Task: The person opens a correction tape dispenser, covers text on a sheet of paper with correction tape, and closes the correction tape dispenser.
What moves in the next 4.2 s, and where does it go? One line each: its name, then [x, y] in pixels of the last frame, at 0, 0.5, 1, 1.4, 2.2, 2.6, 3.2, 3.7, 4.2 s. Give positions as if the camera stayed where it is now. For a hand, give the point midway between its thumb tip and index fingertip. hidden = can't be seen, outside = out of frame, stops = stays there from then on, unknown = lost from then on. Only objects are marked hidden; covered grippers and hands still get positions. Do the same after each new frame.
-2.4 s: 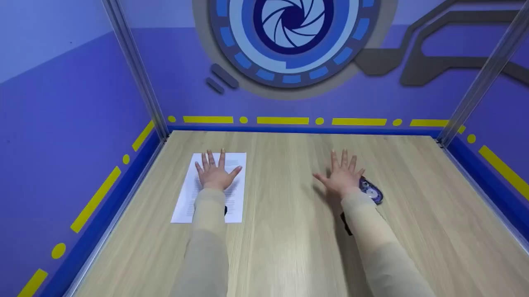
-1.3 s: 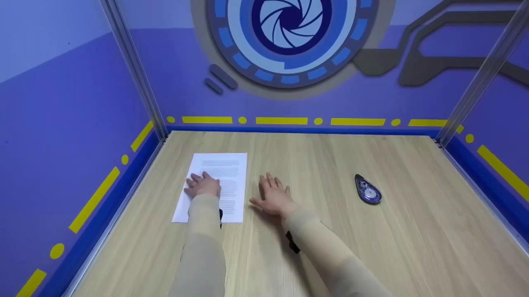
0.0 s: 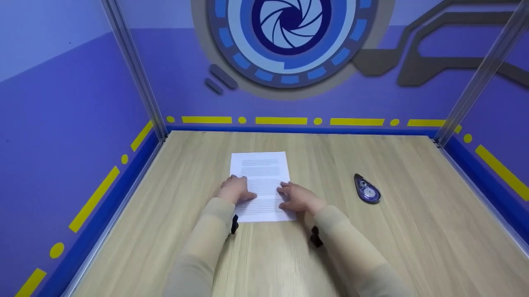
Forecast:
printed white paper sheet: [260, 186] [284, 189] [298, 196] [301, 198] [307, 200] stops
left hand: [253, 191] [272, 202] [284, 207] [287, 210] unknown
right hand: [282, 200] [307, 207] [323, 215] [326, 217] [331, 219] [339, 194] [369, 186] [369, 191] [369, 193]

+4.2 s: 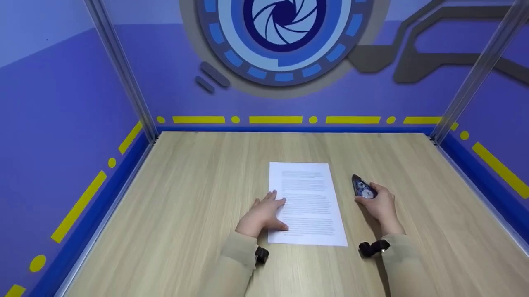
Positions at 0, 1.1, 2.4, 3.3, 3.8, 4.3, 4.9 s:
blue correction tape dispenser: [364, 190] [357, 187] [326, 186] [309, 196] stops
small dark dispenser cap: [355, 177] [348, 175] [311, 176] [291, 188] stops
left hand: [289, 216] [289, 211] [287, 188] [295, 190] [295, 192] [295, 192] [299, 195]
right hand: [367, 193] [361, 190] [329, 192] [312, 201] [312, 202] [310, 202] [309, 197]

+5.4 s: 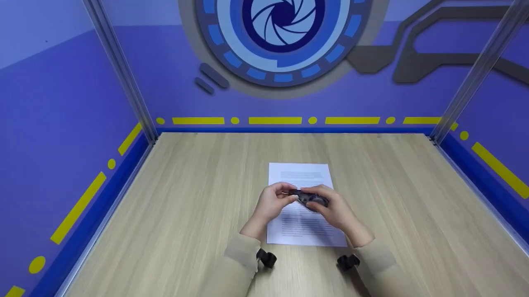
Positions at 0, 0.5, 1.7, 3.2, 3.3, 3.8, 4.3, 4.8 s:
small dark dispenser cap: [292, 192] [294, 192] [293, 192] [260, 189] [257, 190] [245, 191] [242, 195] [239, 195]
left hand: [300, 196] [299, 195] [294, 192] [262, 189] [259, 190] [247, 191] [245, 194] [241, 195]

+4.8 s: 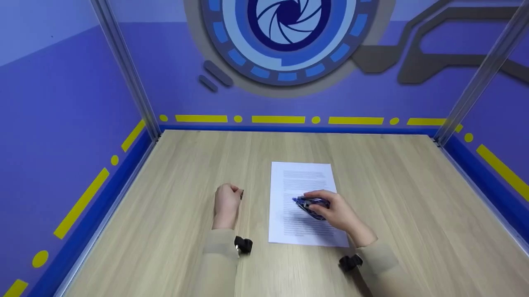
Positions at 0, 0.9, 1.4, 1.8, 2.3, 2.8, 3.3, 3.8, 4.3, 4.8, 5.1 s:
blue correction tape dispenser: [312, 207] [311, 207] [305, 201] [301, 196] [296, 194] stops
left hand: [244, 194] [249, 182] [285, 203] [285, 211] stops
right hand: [310, 205] [308, 205] [303, 201] [299, 197] [295, 196] stops

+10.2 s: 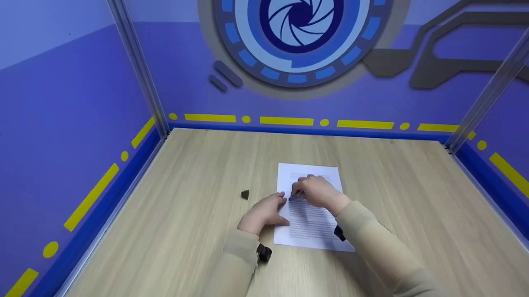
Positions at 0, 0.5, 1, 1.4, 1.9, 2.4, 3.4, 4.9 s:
blue correction tape dispenser: [298, 195] [295, 195] [296, 196] [297, 196] [298, 196] [300, 196] [304, 197] [313, 198]
right hand: [300, 198] [297, 198] [297, 199] [298, 199] [299, 199] [302, 198] [305, 199] [313, 200]

